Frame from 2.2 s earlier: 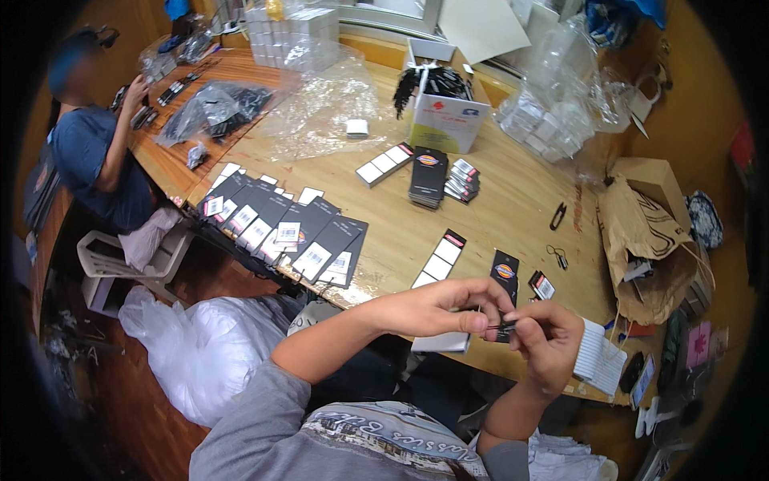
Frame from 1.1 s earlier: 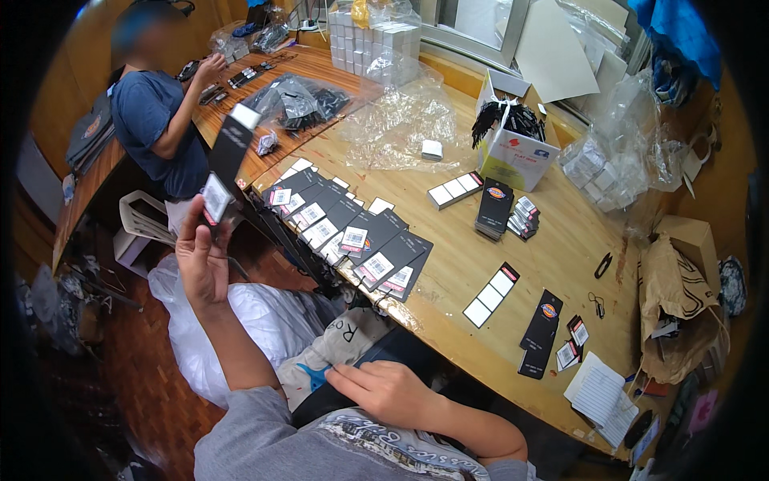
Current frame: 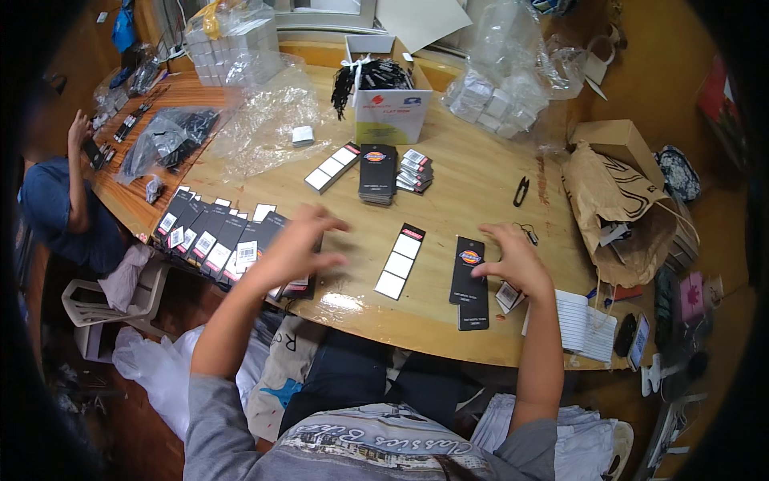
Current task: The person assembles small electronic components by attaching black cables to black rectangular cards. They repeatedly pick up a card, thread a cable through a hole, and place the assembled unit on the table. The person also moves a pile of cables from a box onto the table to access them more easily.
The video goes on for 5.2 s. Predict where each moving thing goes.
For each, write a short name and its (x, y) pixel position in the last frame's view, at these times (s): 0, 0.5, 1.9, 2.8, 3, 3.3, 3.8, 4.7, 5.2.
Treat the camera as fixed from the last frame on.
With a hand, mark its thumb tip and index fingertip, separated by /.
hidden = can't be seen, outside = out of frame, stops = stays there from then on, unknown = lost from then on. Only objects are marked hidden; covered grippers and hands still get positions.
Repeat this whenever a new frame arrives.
black logo card: (469, 269) (464, 268) (449, 292) (436, 301) (435, 303) (426, 301) (421, 285) (386, 268) (397, 278)
long white label strip: (400, 261) (395, 261) (450, 304) (449, 320) (450, 321) (441, 322) (438, 302) hidden hidden
small barcode tag: hidden hidden (514, 260) (441, 282) (441, 285) (435, 276) (430, 261) (426, 257) (426, 267)
black cord with plastic seal: (529, 233) (529, 233) (529, 233) (532, 230) (540, 243) (530, 241) (532, 228) (416, 294) (418, 292)
left hand: (335, 260)/(337, 224) (394, 268)/(408, 218) (440, 269)/(433, 271) (423, 271)/(421, 266) (422, 273)/(421, 268) (414, 264)/(413, 266) (410, 251)/(397, 250) (411, 268)/(372, 250) (417, 281)/(396, 265)
right hand: (480, 272)/(483, 231) (462, 284)/(469, 237) (514, 266)/(525, 261) (543, 218)/(543, 217) (559, 232)/(561, 228) (536, 240)/(541, 240) (541, 210)/(544, 204) (426, 271)/(440, 265) (429, 273)/(444, 270)

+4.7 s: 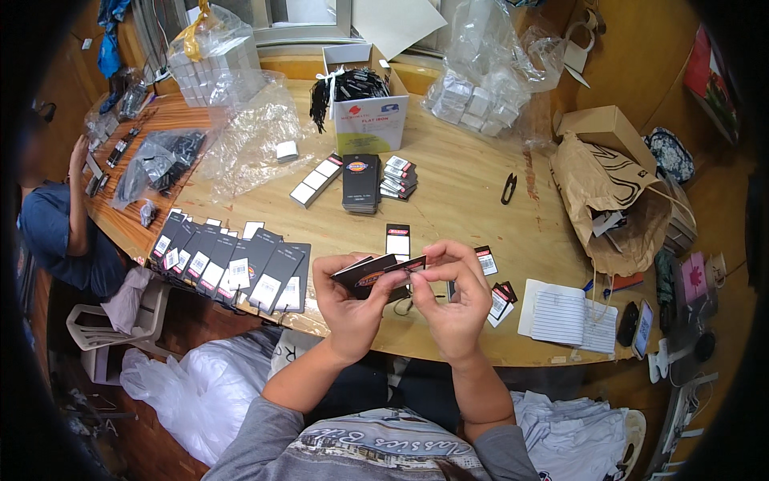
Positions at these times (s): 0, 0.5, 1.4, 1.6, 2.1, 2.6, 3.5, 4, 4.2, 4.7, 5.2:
black logo card: (370, 278) (381, 287) (410, 279) (417, 285) (414, 292) (420, 295) (394, 303) (418, 309) (408, 298) (386, 309) (387, 311)
long white label strip: hidden hidden hidden hidden hidden hidden hidden (414, 316) (401, 303) hidden hidden
small barcode tag: (406, 265) (408, 275) (426, 272) (428, 274) (420, 289) (426, 290) hidden hidden hidden hidden hidden
black cord with plastic seal: (405, 301) (407, 299) (426, 293) (422, 299) (411, 315) (433, 305) (442, 303) (447, 301) (451, 297) (435, 300) (437, 299)
left hand: (397, 276)/(356, 260) (404, 288)/(381, 274) (400, 291)/(401, 269) (402, 293)/(405, 272) (399, 292)/(399, 283) (393, 302)/(411, 290) (392, 283)/(391, 279) (344, 261)/(351, 254) (388, 288)/(397, 276) (418, 304)/(414, 271) (422, 304)/(421, 277)
right hand: (412, 278)/(425, 271) (415, 279)/(429, 276) (428, 279)/(445, 275) (421, 279)/(437, 278) (417, 300)/(434, 302) (420, 298)/(437, 301) (403, 300)/(415, 292) (447, 309)/(441, 295) (453, 302)/(449, 296) (446, 294)/(440, 294) (448, 289)/(440, 295)

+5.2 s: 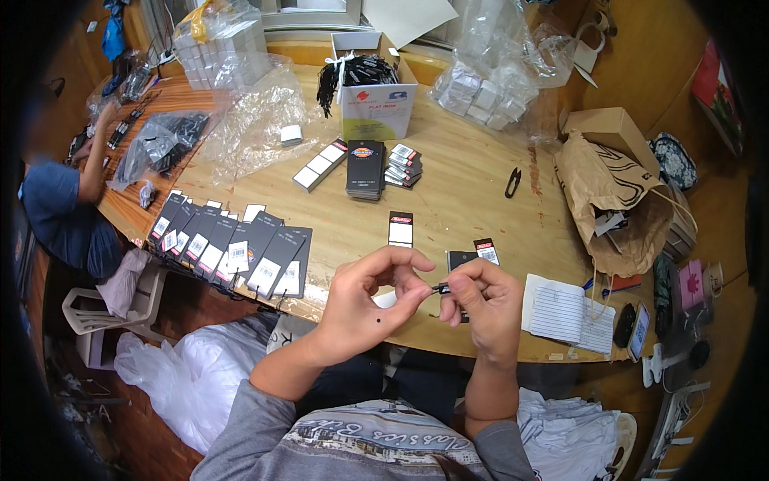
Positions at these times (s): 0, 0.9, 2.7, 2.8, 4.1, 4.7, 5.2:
black logo card: (387, 299) (394, 313) (323, 271) stops
black cord with plastic seal: (440, 289) (425, 306) (299, 314) stops
stack of long white label strips: (320, 166) (320, 166) (342, 160) (344, 159) (398, 258) stops
stack of small barcode tags: (404, 166) (404, 166) (404, 166) (404, 166) (404, 166) (466, 212) (489, 227)
stack of black logo cards: (365, 170) (365, 170) (365, 170) (365, 170) (365, 170) (366, 175) (378, 159)
left hand: (426, 292)/(426, 265) (422, 310)/(418, 256) (346, 186)/(333, 152) (348, 186)/(334, 152) (380, 255)/(387, 211) (386, 162)/(350, 127) (394, 157)/(372, 113)
right hand: (453, 278)/(444, 284) (427, 299)/(423, 303) (471, 334)/(472, 329) (473, 332)/(474, 327) (422, 199)/(422, 166) (459, 222)/(456, 207) (512, 224)/(522, 201)

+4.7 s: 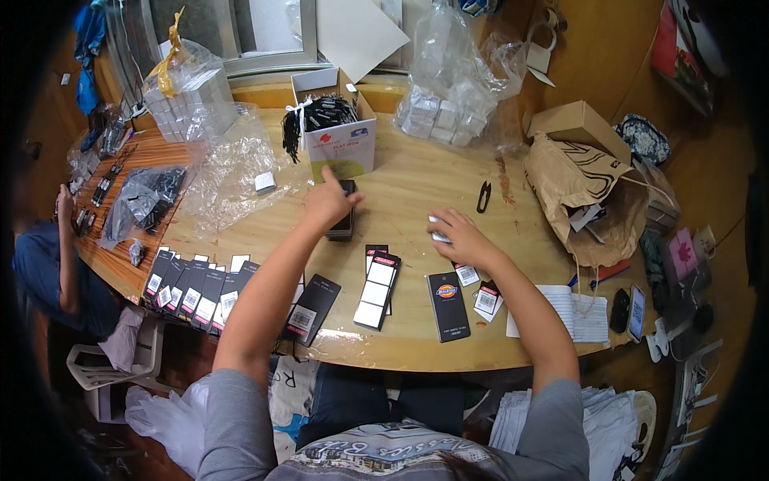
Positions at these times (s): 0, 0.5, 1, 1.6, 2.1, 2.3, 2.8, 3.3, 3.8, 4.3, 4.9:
stack of small barcode tags: (441, 233) (466, 245) stops
stack of black logo cards: (341, 212) (348, 196) (446, 312) (433, 298) stops
clear plastic bag of black cords: (153, 200) (153, 200) (153, 200) (144, 194) (160, 199) (145, 199) (134, 188) (131, 188) (127, 196) (116, 209) (132, 197)
bundle of black cords: hidden hidden hidden hidden hidden hidden (125, 174) (109, 167) (114, 163) (132, 175) (152, 158)
left hand: (358, 197)/(321, 167) (364, 191)/(338, 152) (464, 297)/(444, 248) (130, 214)/(131, 212) (166, 220)/(164, 216) (139, 209)/(139, 203) (121, 162)/(121, 160) (104, 155)/(99, 154) (112, 154)/(109, 151) (134, 170)/(131, 163) (125, 216)/(98, 166)
right hand: (436, 244)/(431, 230) (487, 238)/(493, 215) (485, 246)/(490, 223) (535, 236)/(535, 225) (539, 283)/(539, 272) (530, 282)/(530, 274) (534, 298)/(535, 289) (533, 297)/(532, 291) (308, 219)/(298, 191) (129, 202)/(131, 152) (150, 155)/(148, 150)

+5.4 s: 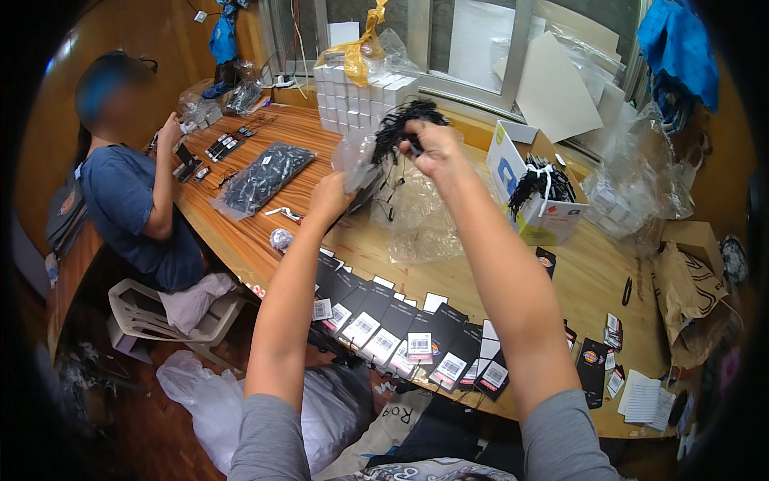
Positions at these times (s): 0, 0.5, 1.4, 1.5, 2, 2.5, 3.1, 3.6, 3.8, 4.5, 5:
clear plastic bag of black cords: (357, 171) (403, 170) (429, 185) (423, 185) (363, 152) (317, 165) (340, 178) stops
bundle of black cords: (404, 130) (512, 122) (700, 234) (695, 243) (641, 254) (606, 276) (614, 280) stops
small barcode tag: hidden hidden (624, 323) (624, 323) (624, 323) (624, 323) (624, 323) (624, 323) (624, 323) (625, 358) (633, 356)
left hand: (353, 194)/(349, 172) (364, 199)/(369, 185) (390, 213)/(376, 181) (385, 199)/(372, 185) (288, 103)/(295, 102) (307, 164)/(297, 150) (345, 191)/(347, 190) (351, 191)/(351, 189) (384, 154)/(378, 152) (584, 335)/(596, 305) (529, 368)/(557, 319)
right hand: (401, 123)/(406, 119) (530, 99)/(535, 96) (721, 203)/(721, 200) (713, 214)/(714, 212) (663, 229)/(665, 225) (616, 278)/(621, 251) (673, 351)/(674, 342) (627, 303)/(639, 294) (637, 308)/(639, 297) (613, 330)/(617, 317) (585, 370)/(599, 333)

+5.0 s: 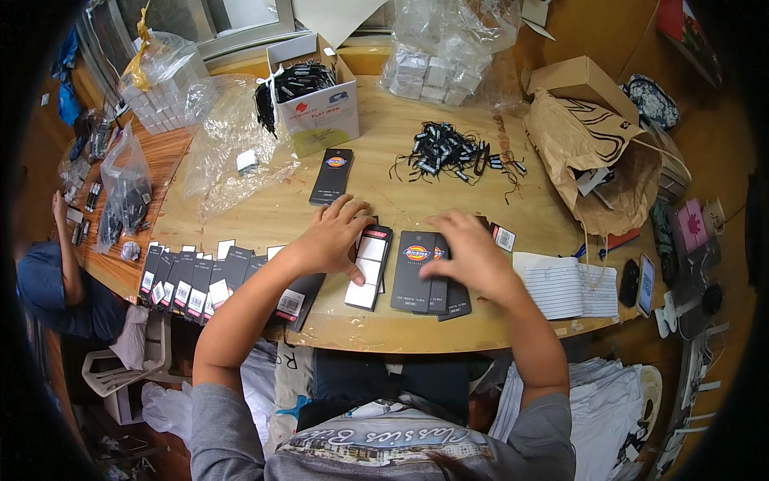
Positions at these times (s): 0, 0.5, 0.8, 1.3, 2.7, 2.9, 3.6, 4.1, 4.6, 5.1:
black logo card: (413, 271) (416, 269) (419, 277) (415, 296) (397, 314) (417, 299) (412, 323) (373, 295) (349, 295) (365, 300)
long white label strip: (368, 267) (368, 262) (377, 266) (394, 267) (368, 280) (390, 269) (408, 273) (353, 259) (347, 284) hidden
small barcode tag: (502, 238) (502, 238) (502, 238) (503, 244) (391, 304) (410, 293) (420, 313) (376, 283) (383, 278) (384, 289)
black cord with plastic seal: hidden hidden hidden (516, 167) (515, 133) (515, 121) (464, 202) (424, 247) (393, 281) (404, 277)
left hand: (356, 284)/(372, 218) (366, 256)/(364, 214) (372, 245)/(372, 237) (402, 283)/(392, 288) (377, 298)/(376, 293) (396, 284)/(396, 285) (408, 297)/(407, 295) (365, 279)/(358, 275) (375, 291)/(339, 292) (381, 299)/(351, 301)
right hand: (430, 270)/(433, 220) (422, 270)/(422, 222) (430, 252)/(424, 232) (505, 250)/(514, 232) (519, 124)/(516, 127) (538, 110)/(530, 113) (519, 173)/(495, 172) (486, 286)/(499, 278) (396, 292)/(407, 290) (399, 292)/(409, 289)

